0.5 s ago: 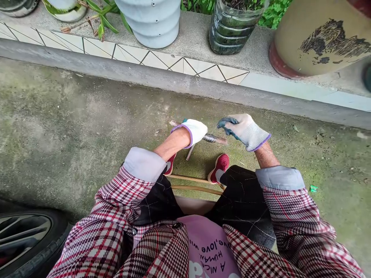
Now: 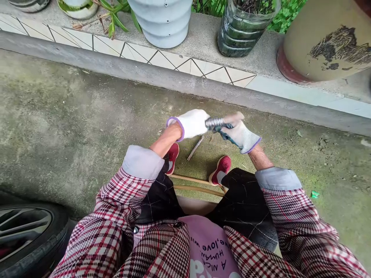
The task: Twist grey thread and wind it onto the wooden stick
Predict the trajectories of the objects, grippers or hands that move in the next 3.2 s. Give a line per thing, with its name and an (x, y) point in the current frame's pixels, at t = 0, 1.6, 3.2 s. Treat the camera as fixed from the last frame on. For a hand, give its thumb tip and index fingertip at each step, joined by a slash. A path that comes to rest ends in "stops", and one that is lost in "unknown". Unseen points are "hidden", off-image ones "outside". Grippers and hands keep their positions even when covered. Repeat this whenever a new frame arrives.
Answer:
thick wooden stick wound with grey thread: (211, 124) (203, 130) (213, 124)
left hand: (207, 132)/(205, 134) (196, 131)/(196, 130) (209, 134)/(208, 134)
right hand: (216, 129)/(216, 134) (222, 134)/(220, 139) (222, 128)/(224, 134)

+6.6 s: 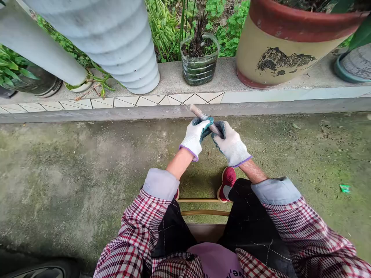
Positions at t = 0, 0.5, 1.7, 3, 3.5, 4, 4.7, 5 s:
thick wooden stick wound with grey thread: (210, 124) (213, 127) (219, 127) (211, 138) stops
left hand: (212, 120)/(208, 119) (208, 127)/(206, 120) (204, 135)/(205, 137) (208, 144)/(201, 130) (205, 144)/(201, 132) (206, 144)/(203, 134) (205, 145)/(203, 136) (201, 140)/(202, 130)
right hand: (212, 135)/(212, 127) (211, 138)/(213, 136) (218, 127)/(218, 136) (213, 144)/(220, 151) (212, 147)/(219, 153) (213, 149)/(216, 156) (212, 149)/(214, 155) (212, 145)/(218, 153)

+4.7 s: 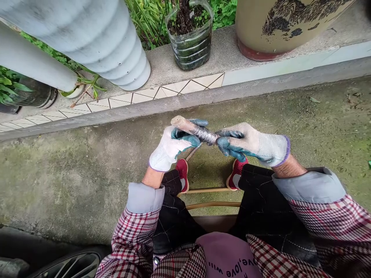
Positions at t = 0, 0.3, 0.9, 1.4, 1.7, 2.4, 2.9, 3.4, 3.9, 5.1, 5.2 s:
thick wooden stick wound with grey thread: (211, 137) (212, 133) (219, 128) (219, 133) (215, 125) (219, 184) (219, 164) (226, 173) (221, 159) (219, 153) (219, 153)
thin stick bobbin of grey thread: (192, 153) (195, 151) (193, 154) (190, 157) (189, 155) (199, 176) (205, 189) (206, 195) (206, 188) stops
left hand: (204, 140)/(202, 129) (200, 135)/(201, 122) (208, 140)/(207, 141) (206, 145)/(205, 149) (206, 139)/(207, 142) (204, 183)/(203, 180) (206, 176)/(207, 173) (211, 179)/(210, 176) (212, 173)/(214, 171) (209, 171)/(212, 169) (210, 171)/(213, 168)
right hand: (213, 144)/(217, 149) (213, 139)/(221, 146) (222, 135)/(226, 143) (224, 139)/(228, 140) (215, 130)/(222, 136) (229, 189)/(231, 187) (225, 171)/(228, 167) (226, 190)/(224, 178) (226, 168)/(228, 164) unknown

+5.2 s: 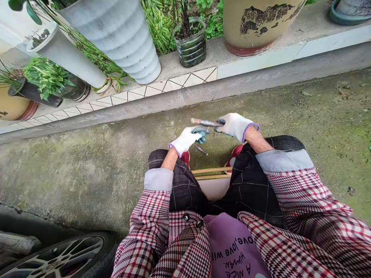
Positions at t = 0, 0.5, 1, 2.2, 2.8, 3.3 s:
thick wooden stick wound with grey thread: (212, 124) (210, 130) (214, 132) (215, 129) (210, 132) (214, 133)
thin stick bobbin of grey thread: (201, 149) (199, 148) (199, 150) (202, 145) (196, 143) (200, 149)
right hand: (216, 130)/(219, 131) (212, 140)/(213, 138) (215, 130)/(216, 127) (220, 134)/(224, 132) (213, 142)/(213, 139) (216, 133)/(218, 130)

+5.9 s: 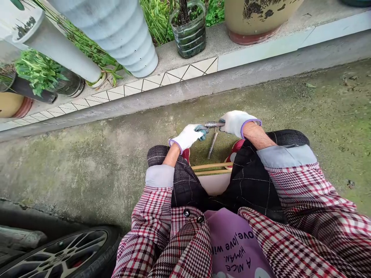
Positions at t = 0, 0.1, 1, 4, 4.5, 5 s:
thick wooden stick wound with grey thread: hidden (213, 118) (216, 134) (212, 111) stops
thin stick bobbin of grey thread: (212, 144) (212, 144) (212, 146) (212, 153) (201, 146) (206, 148)

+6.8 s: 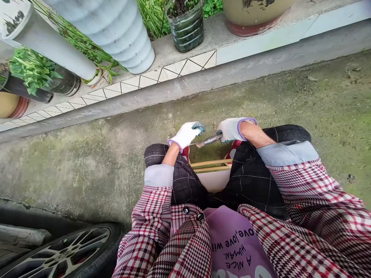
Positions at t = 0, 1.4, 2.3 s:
thick wooden stick wound with grey thread: (213, 138) (214, 124) (206, 143)
thin stick bobbin of grey thread: (194, 144) (204, 139) hidden
right hand: (214, 141)/(219, 138) (214, 132)/(216, 128) (214, 139)/(217, 138)

